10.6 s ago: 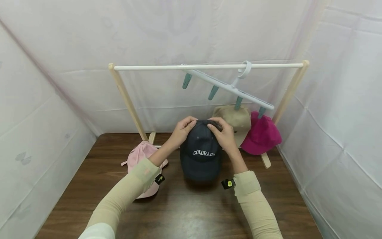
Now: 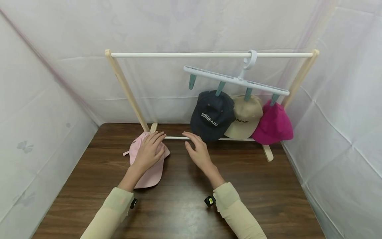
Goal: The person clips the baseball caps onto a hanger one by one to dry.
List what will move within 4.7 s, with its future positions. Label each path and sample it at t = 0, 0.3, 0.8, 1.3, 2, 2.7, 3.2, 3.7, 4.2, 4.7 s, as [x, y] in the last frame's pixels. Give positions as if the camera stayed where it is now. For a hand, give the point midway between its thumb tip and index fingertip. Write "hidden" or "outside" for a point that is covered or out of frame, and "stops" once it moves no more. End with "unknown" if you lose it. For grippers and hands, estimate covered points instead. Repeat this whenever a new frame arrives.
light pink baseball cap: [150, 166] [150, 166] [150, 166] [150, 166] [150, 166] [150, 166] [143, 152] [136, 151] [137, 152] [138, 153]
left hand: [159, 140] [159, 143] [155, 145] [147, 143] [143, 144] [141, 139] [142, 135] [135, 132] stops
right hand: [179, 138] [178, 140] [172, 142] [167, 142] [160, 145] [158, 143] [158, 140] [154, 138] [152, 137] [149, 136]

